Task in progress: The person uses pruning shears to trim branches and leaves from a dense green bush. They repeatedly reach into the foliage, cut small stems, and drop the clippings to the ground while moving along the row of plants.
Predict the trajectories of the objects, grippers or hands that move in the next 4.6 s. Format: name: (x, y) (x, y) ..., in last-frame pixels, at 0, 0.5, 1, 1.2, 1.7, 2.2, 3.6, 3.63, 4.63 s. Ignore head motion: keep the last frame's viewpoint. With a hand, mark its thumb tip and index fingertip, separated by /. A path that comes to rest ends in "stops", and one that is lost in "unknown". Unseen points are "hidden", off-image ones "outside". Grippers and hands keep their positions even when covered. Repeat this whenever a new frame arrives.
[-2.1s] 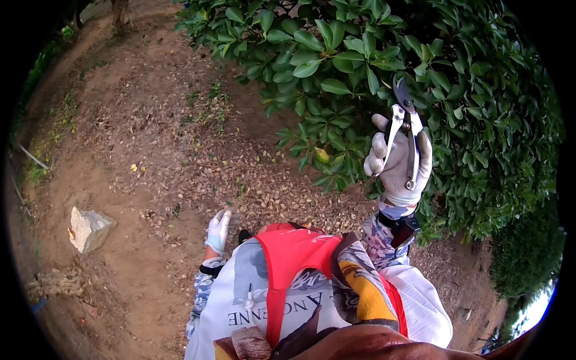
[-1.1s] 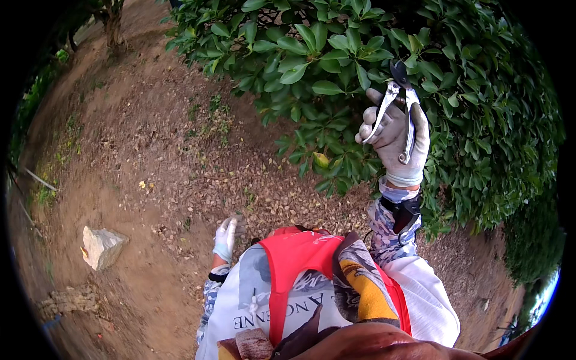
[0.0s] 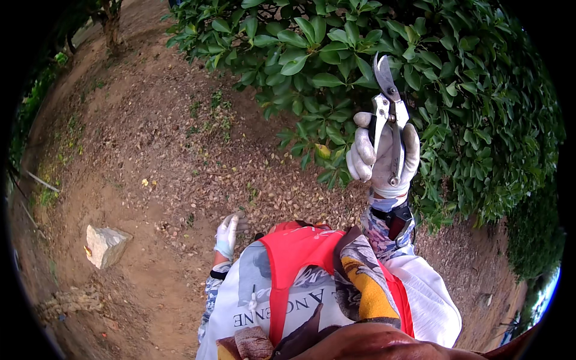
metal pruning shears: (390, 114) (379, 103) (377, 99) (379, 97) (384, 96) (393, 107) (292, 133) (290, 133) (239, 102)
left hand: (235, 216)/(241, 214) (234, 216)/(240, 214) (234, 215)/(241, 213) (234, 216)/(241, 215) (232, 214)/(238, 213) (231, 216)/(237, 214) (218, 220)/(226, 217) (216, 220)/(224, 218) (186, 210)/(194, 209)
right hand: (420, 128)/(358, 114) (406, 112)/(345, 105) (401, 107)/(346, 100) (401, 100)/(348, 89) (402, 101)/(362, 91) (407, 124)/(368, 117) (310, 134)/(267, 144) (307, 133)/(266, 143) (247, 96)/(234, 97)

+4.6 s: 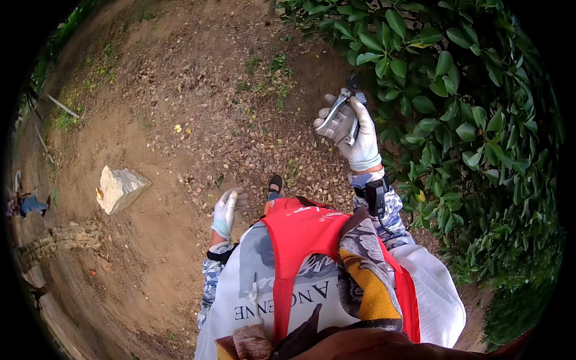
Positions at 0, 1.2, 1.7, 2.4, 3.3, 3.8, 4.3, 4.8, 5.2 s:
metal pruning shears: (347, 103) (363, 140) (349, 110) (291, 59) (262, 47) outside outside outside outside
thin brown twig: hidden hidden hidden (265, 49) (239, 52) (235, 35) (241, 7) (260, 4) (268, 1)
left hand: (234, 191)/(241, 189) (361, 88)/(369, 81) (285, 85)/(291, 93) (232, 70)/(242, 76) (215, 66)/(224, 67) (215, 47)/(223, 50) (223, 15)/(229, 20) (240, 8)/(246, 15) (247, 2)/(252, 10)
right hand: (361, 102)/(341, 94) (377, 146)/(369, 140) (359, 106)/(343, 108) (284, 69)/(285, 76) (257, 54)/(263, 63) outside outside outside outside

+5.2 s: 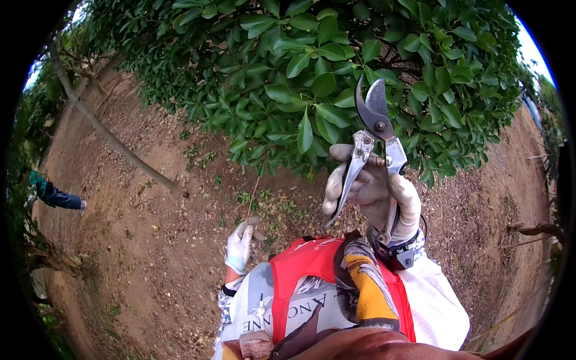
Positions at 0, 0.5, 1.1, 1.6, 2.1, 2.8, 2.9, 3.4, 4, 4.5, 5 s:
metal pruning shears: (376, 148) (371, 134) (376, 122) (373, 107) (377, 108) (373, 98) (376, 99) (298, 98) (292, 74) (288, 63) (294, 97)
thin brown twig: (253, 196) (239, 196) (250, 188) (248, 189) (253, 188) (253, 188) (253, 188) (251, 187) (240, 194) (237, 194) (236, 196)
left hand: (251, 225)/(255, 220) (234, 222)/(242, 218) (241, 213)/(250, 210) (240, 213)/(248, 210) (243, 213)/(251, 210) (244, 213)/(251, 210) (244, 214)/(252, 211) (242, 212)/(250, 209) (234, 217)/(242, 214) (230, 219)/(239, 215) (230, 220)/(238, 216)
right hand: (402, 172)/(344, 138) (398, 146)/(348, 132) (399, 131)/(352, 126) (403, 108)/(354, 105) (406, 111)/(361, 104) (397, 96)/(351, 97) (402, 104)/(353, 101) (319, 98)/(273, 100) (309, 72)/(268, 72) (306, 61)/(267, 61) (306, 99)/(269, 97)

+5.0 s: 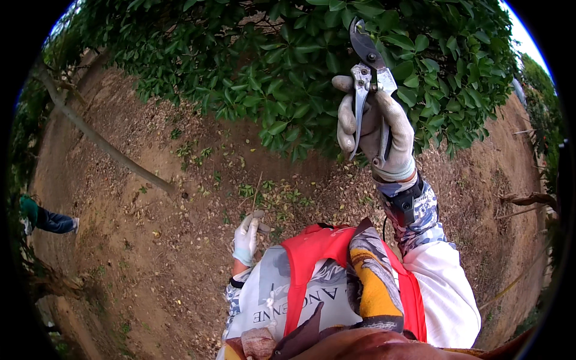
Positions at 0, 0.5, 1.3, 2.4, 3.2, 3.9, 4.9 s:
metal pruning shears: (372, 85) (313, 161) (243, 180) (156, 166) (91, 185) (79, 171) (79, 124)
thin brown twig: (257, 192) (242, 196) (206, 221) (138, 221) (90, 207) (77, 186) (80, 128)
left hand: (256, 218)/(261, 213) (247, 225)/(252, 219) (217, 247)/(221, 239) (139, 228)/(146, 226) (88, 211)/(93, 209) (74, 191)/(78, 192) (76, 133)/(79, 132)
right hand: (389, 89)/(337, 82) (327, 166)/(303, 171) (248, 177)/(239, 186) (154, 168)/(160, 175) (91, 190)/(97, 190) (78, 175)/(80, 175) (76, 127)/(80, 128)

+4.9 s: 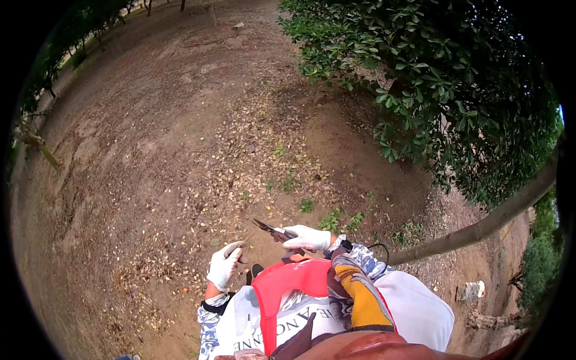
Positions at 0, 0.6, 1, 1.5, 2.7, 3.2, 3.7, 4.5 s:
metal pruning shears: (279, 234) (260, 151) (277, 109) (297, 60) (294, 47) (299, 43) (297, 31) (279, 6)
thin brown twig: (251, 237) (231, 157) (233, 125) (230, 96) (239, 68) (236, 69) (244, 63) (232, 40)
left hand: (240, 249)/(243, 243) (218, 166)/(222, 165) (221, 130)/(225, 133) (218, 98)/(223, 101) (230, 69)/(233, 73) (227, 70)/(230, 74) (233, 64)/(236, 69) (223, 40)/(227, 44)
right hand: (283, 245)/(280, 242) (259, 164)/(257, 163) (273, 115)/(270, 117) (300, 60)/(288, 63) (296, 44)/(287, 53) (300, 41)/(291, 49) (295, 29)/(288, 38) (265, 9)/(266, 13)

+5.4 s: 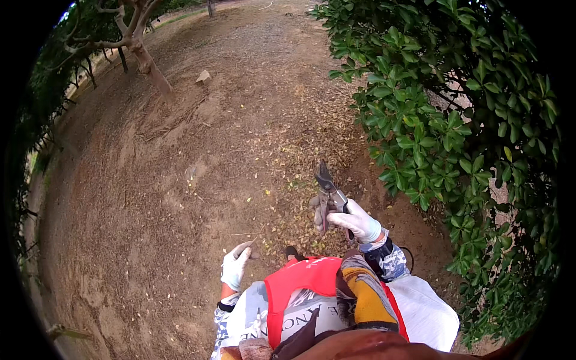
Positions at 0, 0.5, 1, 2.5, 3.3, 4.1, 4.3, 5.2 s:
metal pruning shears: (330, 197) (304, 139) (293, 85) (319, 22) (330, 24) (325, 17) (325, 16) (324, 8)
thin brown twig: (257, 238) (241, 171) (227, 125) (264, 61) (272, 57) (277, 56) (276, 56) (282, 57)
left hand: (249, 249)/(252, 244) (237, 176)/(245, 182) (215, 131)/(221, 134) (255, 61)/(259, 62) (265, 55)/(269, 59) (270, 53)/(274, 57) (268, 53)/(272, 57) (274, 54)/(278, 58)
right hand: (329, 218)/(316, 202) (300, 147)/(295, 145) (286, 87)/(288, 90) (312, 22)/(318, 26) (323, 23)/(326, 28) (321, 14)/(324, 21) (320, 14)/(322, 21) (318, 6)/(325, 13)

